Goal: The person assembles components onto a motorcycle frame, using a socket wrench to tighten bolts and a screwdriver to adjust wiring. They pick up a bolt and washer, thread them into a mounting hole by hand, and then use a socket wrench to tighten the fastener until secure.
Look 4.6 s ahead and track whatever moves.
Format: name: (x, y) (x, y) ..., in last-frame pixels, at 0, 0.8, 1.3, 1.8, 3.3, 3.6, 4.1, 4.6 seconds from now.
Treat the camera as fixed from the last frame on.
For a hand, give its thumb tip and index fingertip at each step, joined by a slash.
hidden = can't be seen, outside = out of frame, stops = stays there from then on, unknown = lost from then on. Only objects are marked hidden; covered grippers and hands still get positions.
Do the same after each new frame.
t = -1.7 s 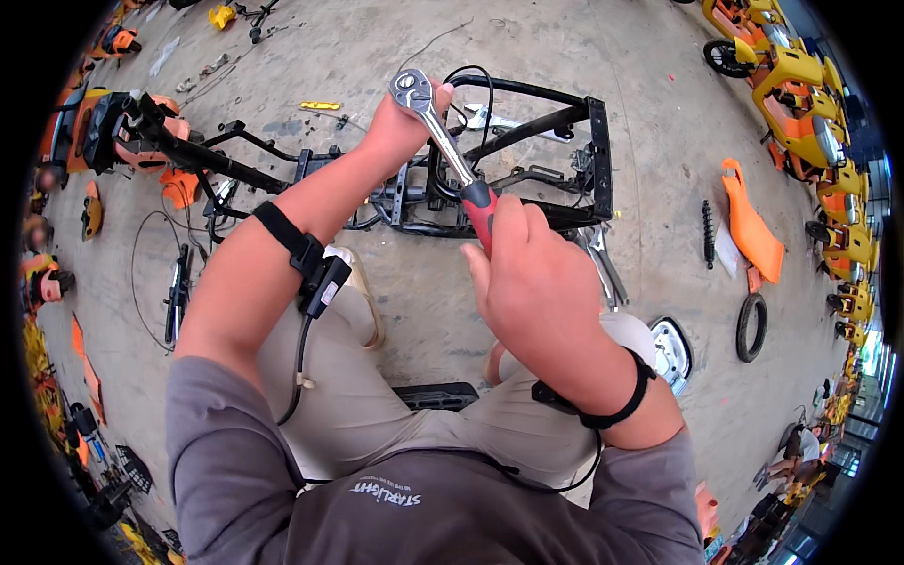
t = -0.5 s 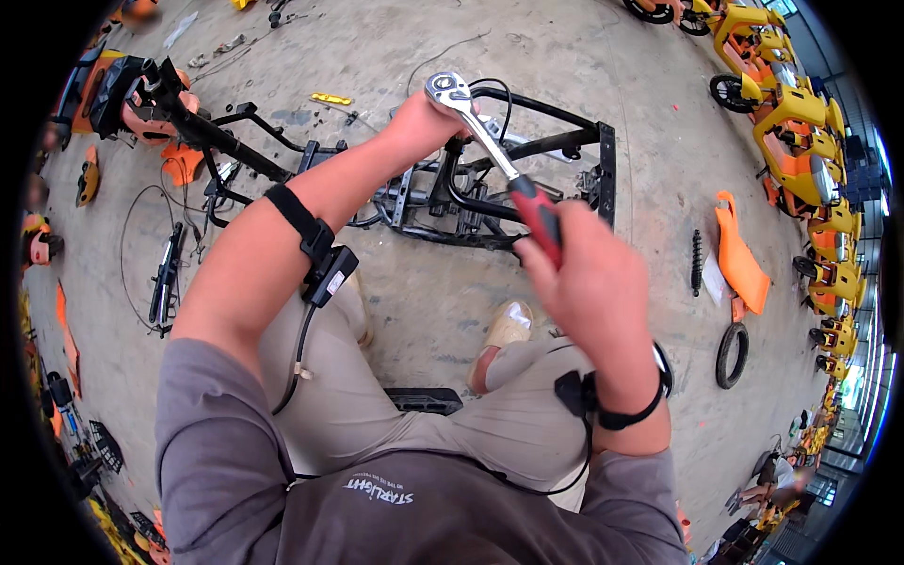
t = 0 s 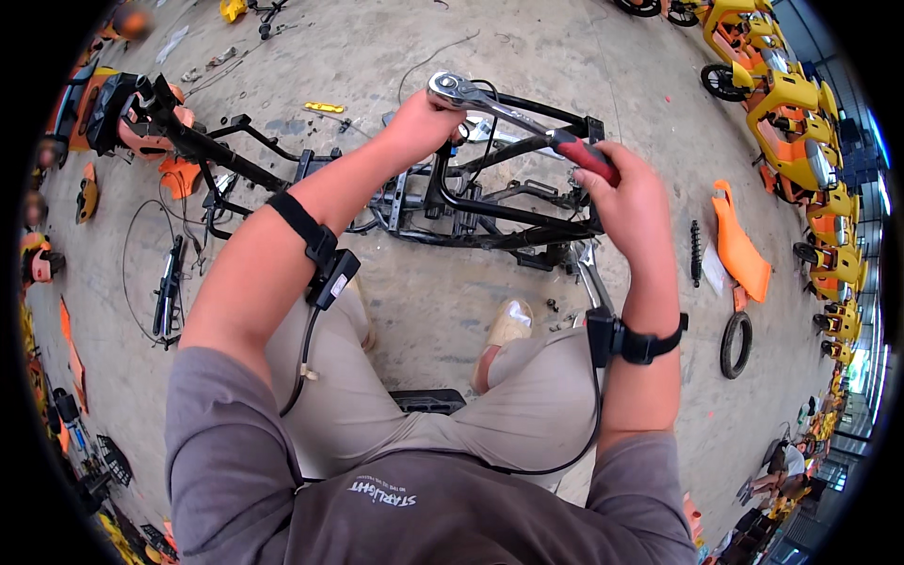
ratchet socket wrench with red and black handle: (545, 134) (528, 154) (550, 137) (522, 162) (551, 135) (503, 185) (537, 150) (553, 143)
right hand: (583, 174)/(599, 156) (554, 209)/(575, 184) (582, 175)/(600, 155) (542, 215)/(566, 194) (584, 169)/(593, 145) (511, 252)/(532, 205) (556, 190)/(579, 166) (587, 175)/(609, 155)

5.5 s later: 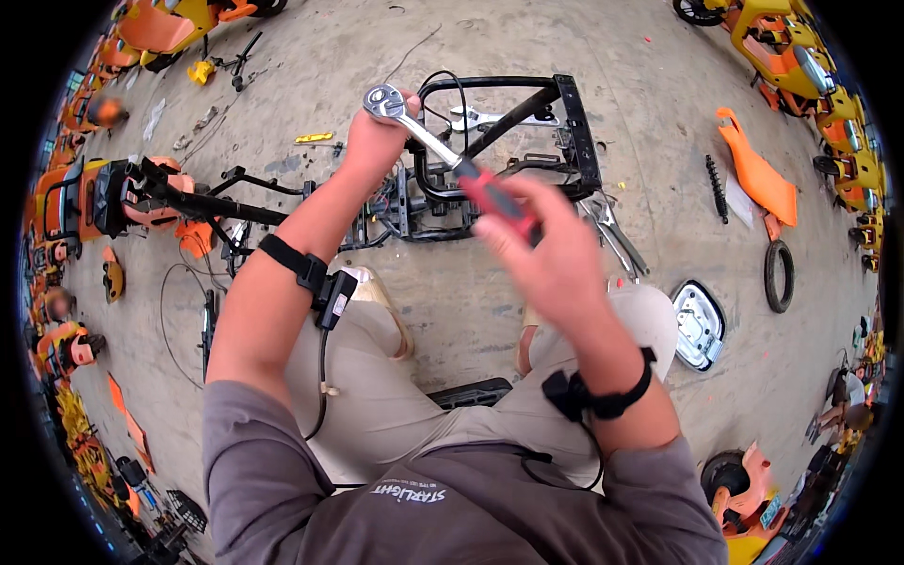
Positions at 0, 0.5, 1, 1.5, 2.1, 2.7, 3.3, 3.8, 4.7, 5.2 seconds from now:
ratchet socket wrench with red and black handle: (456, 162) (504, 126) (415, 181) (435, 186) (452, 166) (475, 141) (498, 119) (468, 142) (462, 151) (499, 118)
right hand: (481, 224)/(506, 190) (567, 140)/(557, 140) (432, 262)/(446, 237) (456, 262)/(493, 240) (482, 242)/(514, 212) (515, 181)/(543, 173) (556, 147)/(576, 137) (513, 194)/(541, 171) (496, 203)/(524, 178) (565, 140)/(578, 141)

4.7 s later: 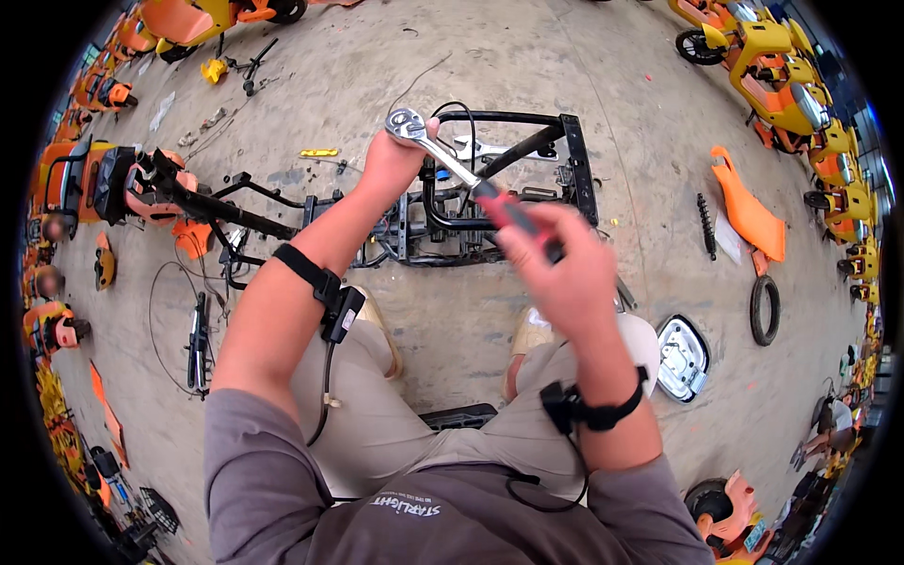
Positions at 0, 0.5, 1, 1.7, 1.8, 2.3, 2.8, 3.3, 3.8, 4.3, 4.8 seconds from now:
ratchet socket wrench with red and black handle: (475, 184) (511, 155) (452, 196) (478, 179) (514, 154) (439, 220) (464, 198) (507, 155) (522, 150) (430, 218) (460, 217)
left hand: (435, 127)/(427, 143) (440, 133)/(442, 146) (440, 124)/(437, 147) (437, 130)/(434, 145) (445, 139)/(442, 154) (444, 135)/(431, 147) (446, 127)/(435, 143) (441, 135)/(434, 154) (453, 134)/(453, 145) (440, 132)/(431, 147) (456, 132)/(445, 141)
right hand: (507, 235)/(532, 214) (572, 182)/(583, 182) (469, 268)/(498, 218) (512, 248)/(533, 204) (569, 195)/(581, 173) (447, 303)/(468, 256) (473, 279)/(503, 246) (558, 182)/(567, 176) (586, 178)/(584, 177) (427, 303)/(455, 258) (457, 300)/(482, 260)

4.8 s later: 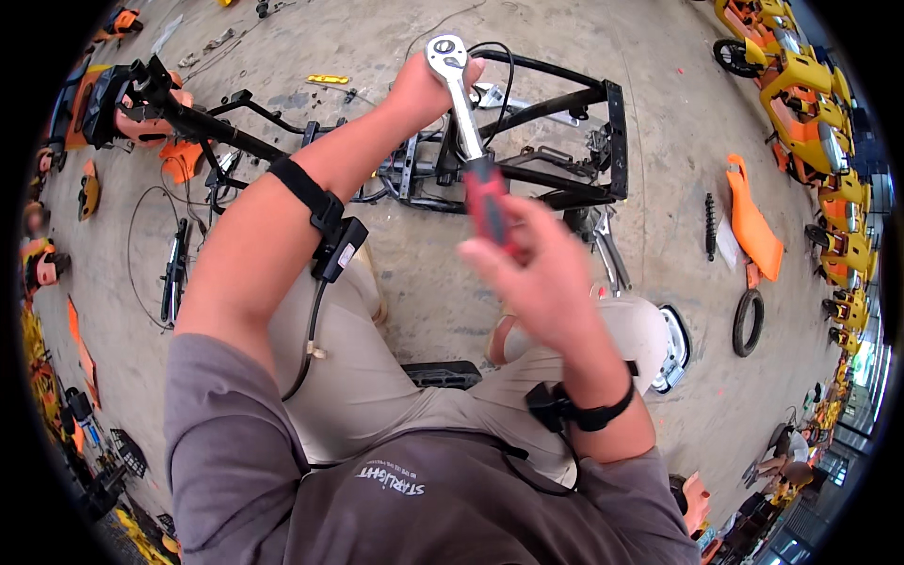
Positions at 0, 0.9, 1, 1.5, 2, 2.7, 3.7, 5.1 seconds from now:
ratchet socket wrench with red and black handle: (476, 157) (483, 132) (550, 105) (462, 144) (503, 136) (494, 130) (532, 97) (546, 100)
left hand: (483, 67)/(467, 76) (459, 62)/(452, 73) (473, 69)/(461, 86) (474, 55)/(457, 76) (482, 58)/(465, 75) (474, 58)/(456, 72) (463, 57)/(453, 74) (462, 75)/(461, 76)
right hand: (467, 248)/(498, 206) (504, 198)/(521, 197) (609, 142)/(611, 146) (458, 236)/(505, 198) (520, 203)/(557, 193) (511, 204)/(556, 191) (620, 142)/(617, 136) (613, 141)/(606, 141)

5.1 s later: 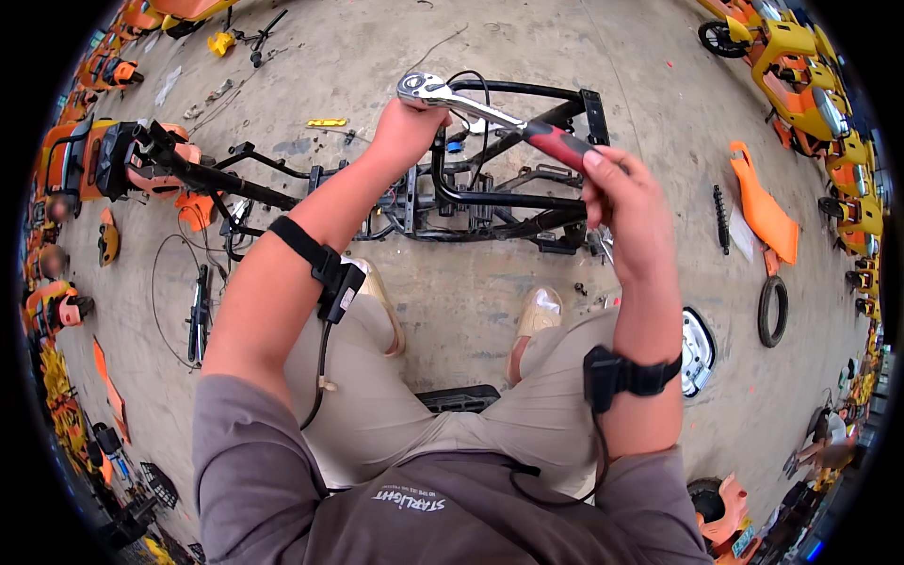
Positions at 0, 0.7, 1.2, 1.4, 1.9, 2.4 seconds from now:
ratchet socket wrench with red and black handle: (521, 127) (522, 132) (487, 148) (503, 131) (493, 139) (424, 206)
right hand: (583, 160)/(580, 161) (583, 156)/(581, 155) (544, 191)/(550, 191) (576, 164)/(577, 165) (561, 183)/(560, 184) (429, 292)/(435, 281)

